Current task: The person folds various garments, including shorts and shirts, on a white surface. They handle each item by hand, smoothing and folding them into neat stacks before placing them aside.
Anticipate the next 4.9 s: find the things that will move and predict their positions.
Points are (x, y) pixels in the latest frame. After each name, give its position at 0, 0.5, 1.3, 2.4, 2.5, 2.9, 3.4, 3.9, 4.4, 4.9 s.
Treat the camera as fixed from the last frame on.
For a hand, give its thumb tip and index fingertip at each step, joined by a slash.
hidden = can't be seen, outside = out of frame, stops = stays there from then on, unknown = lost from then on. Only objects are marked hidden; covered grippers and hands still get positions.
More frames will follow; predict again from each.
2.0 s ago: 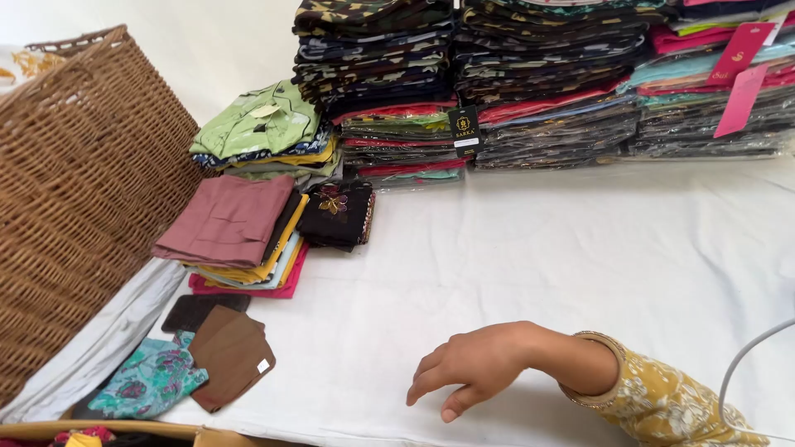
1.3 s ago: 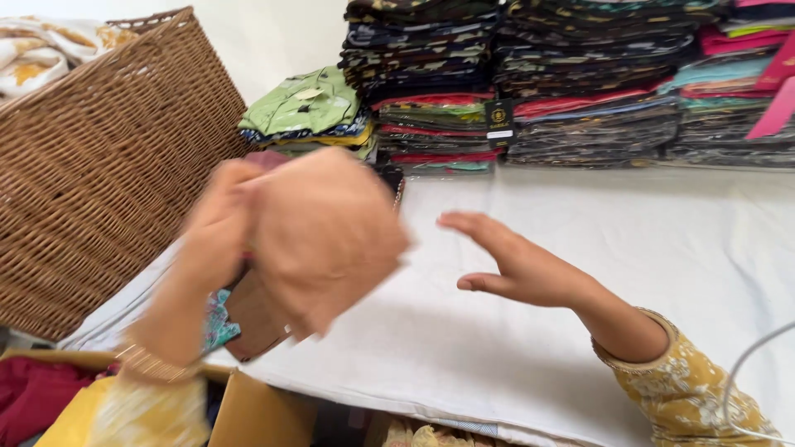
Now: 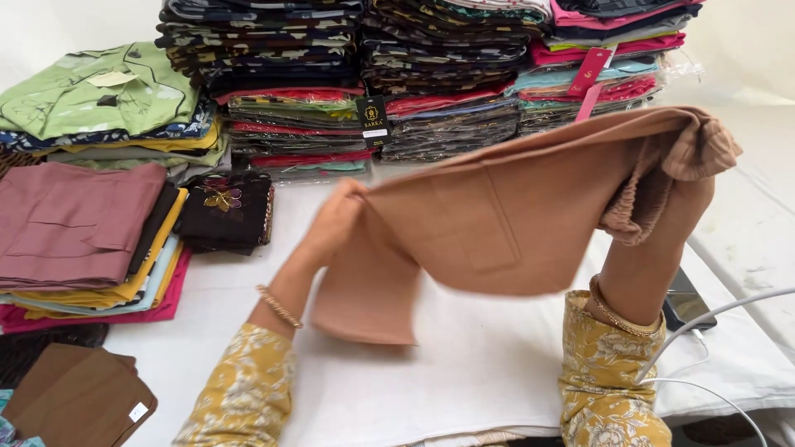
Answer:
tan cargo shorts: (497, 217) (483, 219) (440, 266) (410, 235) (403, 231) (418, 239) (464, 239) (466, 230) (471, 228) (458, 228)
left hand: (358, 202)/(366, 196) (230, 196)/(235, 197) (341, 239)/(340, 234) (248, 219)/(265, 197) (240, 212)/(256, 190) (270, 203)/(277, 176) (397, 208)/(395, 185) (460, 245)/(438, 227) (477, 247)/(470, 227) (417, 226)/(416, 224)
right hand: (693, 132)/(677, 127) (679, 125)/(658, 114) (554, 199)/(558, 195) (547, 225)/(537, 205) (537, 217)/(527, 197) (530, 217)/(524, 198) (534, 215)/(526, 199) (535, 214)/(528, 198) (543, 207)/(536, 193) (508, 178)/(502, 160)

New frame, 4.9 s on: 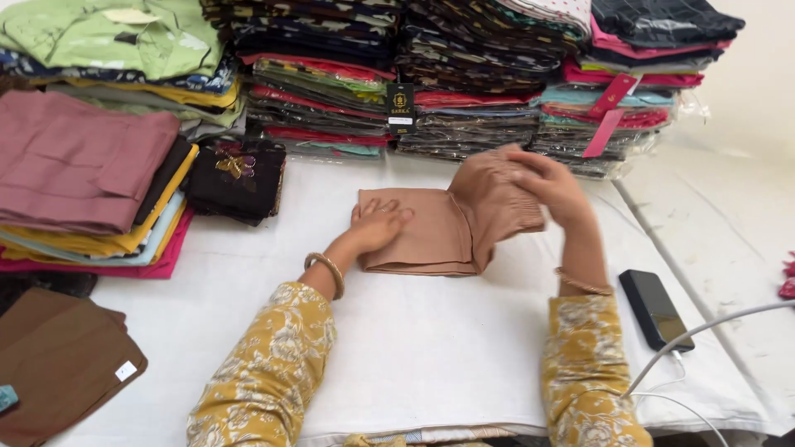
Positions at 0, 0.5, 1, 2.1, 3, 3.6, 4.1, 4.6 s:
tan cargo shorts: (453, 221) (414, 224) (384, 159) outside outside outside (38, 152) (42, 144)
yellow cargo shorts: hidden hidden outside outside outside (478, 242) (478, 253) (478, 253)
black satin cloth: hidden hidden hidden hidden outside (514, 210) (377, 235) (375, 224)
pink floral cloth: hidden hidden outside outside outside (588, 168) (352, 302) (352, 302)
left hand: (412, 213)/(410, 212) (377, 193)/(351, 181) (354, 160)/(380, 109) outside outside (94, 141)/(95, 118) outside outside
right hand: (510, 176)/(506, 157) (435, 195)/(426, 174) (448, 184)/(446, 173) (358, 359)/(316, 328) (362, 330)/(328, 292) (578, 154)/(591, 131) (389, 251)/(379, 224) (377, 261)/(370, 234)

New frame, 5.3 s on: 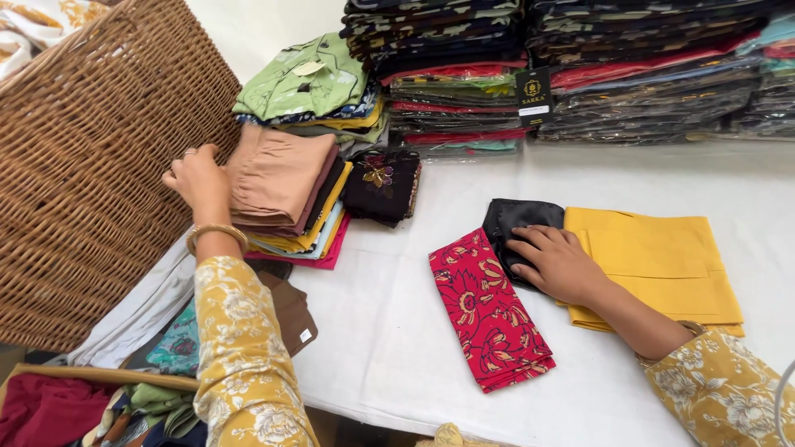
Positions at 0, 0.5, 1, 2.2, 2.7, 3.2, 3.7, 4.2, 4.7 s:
yellow cargo shorts: (652, 267) (652, 267) (654, 269) (596, 179) (556, 193) (568, 188) (642, 142) (621, 228) (628, 234)
black satin cloth: (515, 230) (519, 236) (544, 235) (356, 227) stops
pink floral cloth: (489, 309) (489, 309) (511, 320) (316, 294) stops
left hand: (229, 167)/(218, 154) (300, 159)/(287, 144) (530, 269)/(536, 242) (490, 188)/(490, 177) (480, 212)/(461, 165) (501, 205)/(510, 184) (444, 152)/(453, 124) (482, 223)/(481, 185) (485, 240)/(485, 193)
right hand: (516, 269)/(510, 242) (541, 240)/(527, 223) (658, 220)/(654, 202) (773, 156)/(788, 136) (647, 152)/(674, 108) (685, 138)/(693, 128) outside outside outside

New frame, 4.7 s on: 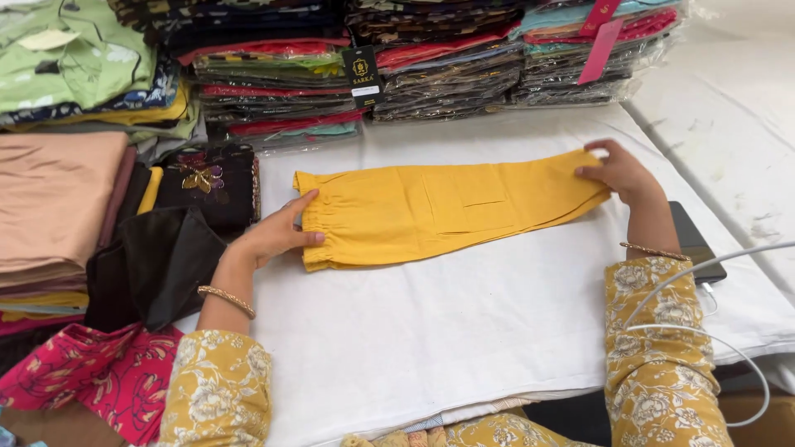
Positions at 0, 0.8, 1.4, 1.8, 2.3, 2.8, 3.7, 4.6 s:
yellow cargo shorts: (447, 209) (393, 209) (373, 214) (346, 222) (348, 208) (26, 128) (2, 190) (22, 181)
black satin cloth: (155, 267) (155, 267) (155, 267) (155, 267) (155, 267) (155, 267) (155, 267) (248, 275)
left hand: (325, 240)/(315, 191) (319, 232)/(313, 187) (300, 195)/(299, 178) (308, 206)/(295, 176) (322, 215)/(326, 165) outside (48, 174)/(5, 156) (307, 220)/(313, 205)
right hand: (575, 174)/(585, 148) (434, 203)/(428, 176) (414, 147)/(418, 143) (346, 155)/(343, 155) (379, 191)/(372, 169) (389, 190)/(388, 172) (389, 196)/(387, 182) (359, 213)/(350, 156)

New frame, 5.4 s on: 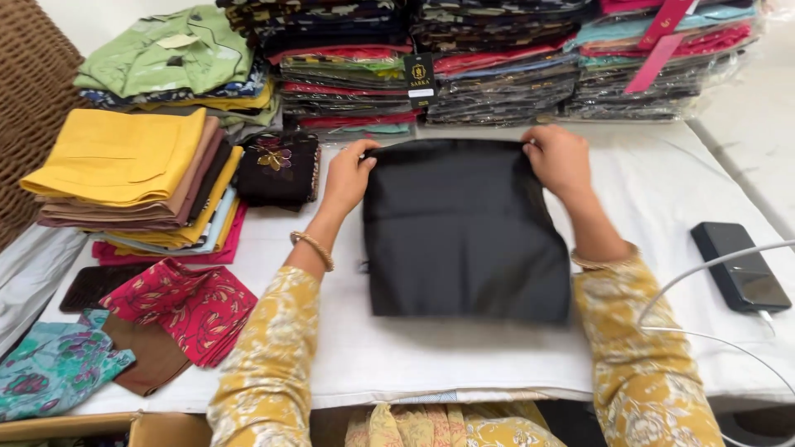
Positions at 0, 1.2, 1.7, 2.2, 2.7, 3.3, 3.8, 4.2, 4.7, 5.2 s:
black satin cloth: (465, 231) (464, 250) (454, 238) (455, 237) (441, 209) (455, 162) (450, 218) (456, 226) (461, 218) (475, 149)
left hand: (376, 160)/(373, 145) (379, 268)/(388, 261) (381, 209)/(376, 210) (378, 217)/(374, 206) (363, 179)/(357, 152) (358, 170)/(362, 161) (396, 228)/(406, 219) (439, 227)/(439, 203) (393, 196)/(393, 183) (396, 168)/(397, 160)
right hand: (521, 156)/(522, 142) (548, 289)/(535, 277) (514, 217)/(514, 212) (515, 201)/(518, 197) (529, 183)/(530, 176) (558, 164)/(562, 157) (534, 242)/(522, 233) (492, 219)/(489, 196) (523, 198)/(528, 190) (545, 174)/(543, 161)

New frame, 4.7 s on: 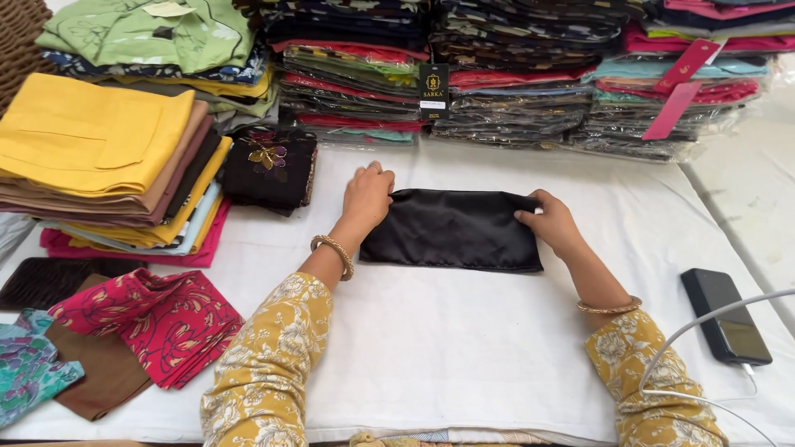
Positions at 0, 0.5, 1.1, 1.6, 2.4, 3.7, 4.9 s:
black satin cloth: (453, 230) (477, 163) (442, 214) (422, 211) (421, 186) (296, 163) (297, 159)
left hand: (387, 201)/(388, 187) (397, 173)/(400, 165) (466, 277)/(462, 242) (430, 246)/(425, 243) (383, 189)/(387, 181) (279, 146)/(285, 117) (315, 153)/(309, 132)
right hand: (517, 215)/(522, 208) (542, 194)/(542, 181) (509, 208)/(501, 199) (426, 201)/(410, 178) (443, 186)/(440, 184) (437, 192)/(434, 186) (437, 196)/(434, 189)

